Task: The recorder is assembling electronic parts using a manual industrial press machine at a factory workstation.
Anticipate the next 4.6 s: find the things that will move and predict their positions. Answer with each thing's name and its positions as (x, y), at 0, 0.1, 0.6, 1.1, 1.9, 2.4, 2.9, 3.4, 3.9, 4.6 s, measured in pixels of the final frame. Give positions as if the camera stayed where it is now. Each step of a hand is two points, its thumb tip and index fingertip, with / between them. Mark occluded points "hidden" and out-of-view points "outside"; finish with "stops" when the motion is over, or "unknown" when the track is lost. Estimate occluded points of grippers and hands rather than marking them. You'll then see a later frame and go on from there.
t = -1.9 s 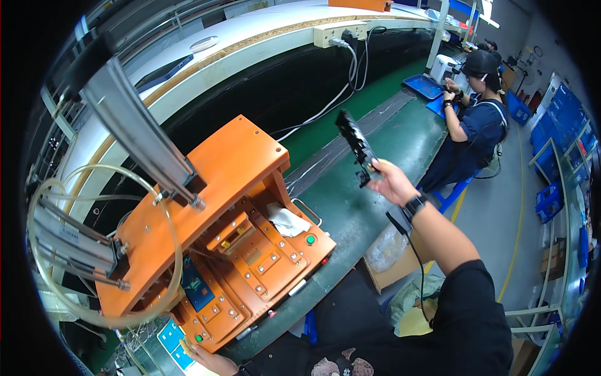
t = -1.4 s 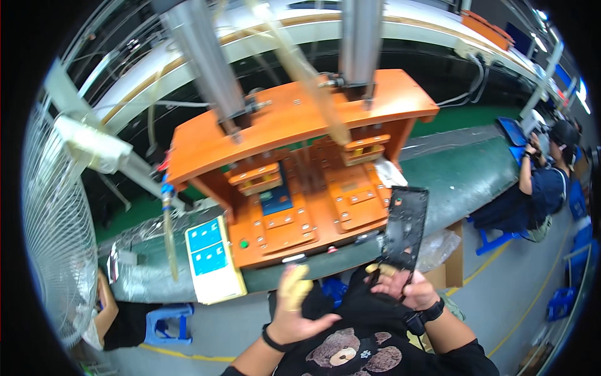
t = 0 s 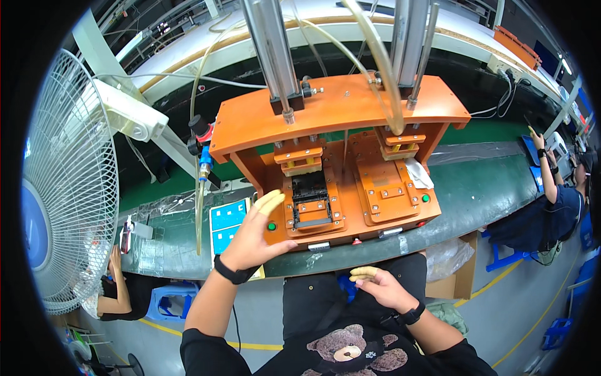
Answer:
black plastic phone frame: (310, 197) (310, 197) (310, 197) (310, 197) (307, 198) (392, 228) (465, 175) hidden hidden hidden
blue adhesive film: (225, 241) (225, 241) (225, 241) (233, 238) (174, 300) (302, 237) (299, 198) (299, 190) (304, 181) (303, 182)
yellow backing sheet: (232, 240) (232, 240) (232, 240) (232, 236) (245, 243) stops
left hand: (295, 246)/(284, 198) (284, 252)/(271, 213) (256, 249)/(245, 228) (255, 250)/(246, 238) (149, 301)/(150, 284) (275, 226)/(273, 207) (276, 174)/(276, 161) (255, 155)/(258, 149) (278, 157)/(277, 143) (285, 149)/(283, 139)
right hand: (359, 282)/(353, 274) (361, 281)/(355, 272) (325, 292)/(320, 282) (267, 295)/(254, 275) (325, 230)/(321, 213) (455, 224)/(450, 211) (479, 206)/(475, 202) (426, 145)/(423, 142) (436, 214)/(435, 199) (431, 214)/(432, 198)

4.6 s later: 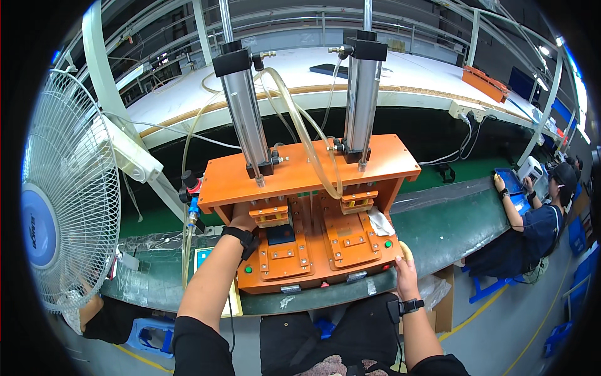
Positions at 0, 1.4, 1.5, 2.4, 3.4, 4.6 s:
black plastic phone frame: (445, 172) (445, 172) (445, 172) (414, 168) (314, 278) (285, 243)
left hand: (265, 201)/(263, 192) (248, 270)/(244, 255) (239, 271)/(236, 257) (241, 267)/(233, 257) (316, 331)/(314, 299) (257, 299)/(251, 271)
right hand: (398, 258)/(399, 243) (396, 260)/(397, 243) (395, 256)/(391, 242) (413, 182)/(426, 175) (342, 322)/(308, 309) (327, 318)/(317, 308)

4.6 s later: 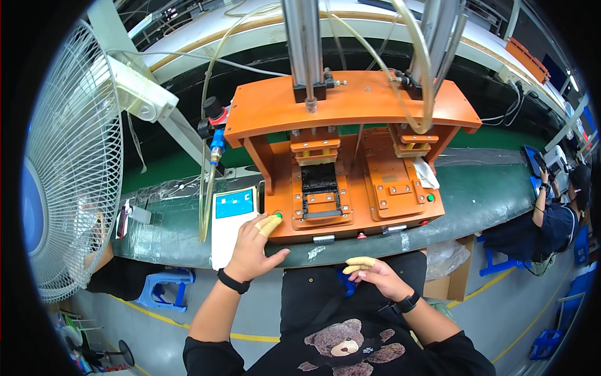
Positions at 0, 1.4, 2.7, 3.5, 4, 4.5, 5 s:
black plastic phone frame: (320, 190) (320, 190) (320, 190) (461, 224) (458, 162) hidden hidden
blue adhesive film: (234, 204) (289, 258) hidden (315, 211) (306, 192) (308, 185) (314, 172)
yellow backing sheet: (233, 228) (307, 277) hidden hidden hidden hidden hidden
left hand: (283, 252)/(279, 219) (320, 302)/(311, 282) (342, 282)/(345, 273) (296, 191)/(292, 176) (282, 158)/(282, 145) (268, 138)/(285, 134) (298, 156)/(297, 136)
right hand: (359, 275)/(348, 263) (322, 272)/(310, 268) (434, 278)/(435, 274) (499, 212)/(492, 203) (466, 172)/(459, 170) (437, 167)/(432, 163) (436, 200)/(434, 188)

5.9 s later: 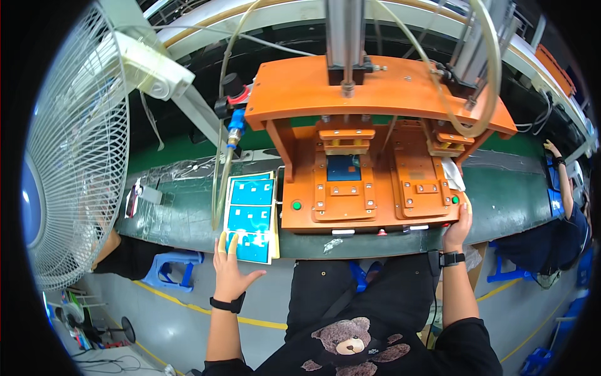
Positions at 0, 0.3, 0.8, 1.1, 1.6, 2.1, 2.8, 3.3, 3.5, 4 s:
left hand: (260, 272)/(235, 237) (256, 264)/(230, 233) (252, 254)/(228, 218) (259, 190)/(249, 166) (262, 189)/(255, 173) (249, 207)/(234, 185) (238, 246)/(226, 235) (239, 246)/(224, 237) (235, 245)/(219, 236) (286, 203)/(276, 190)

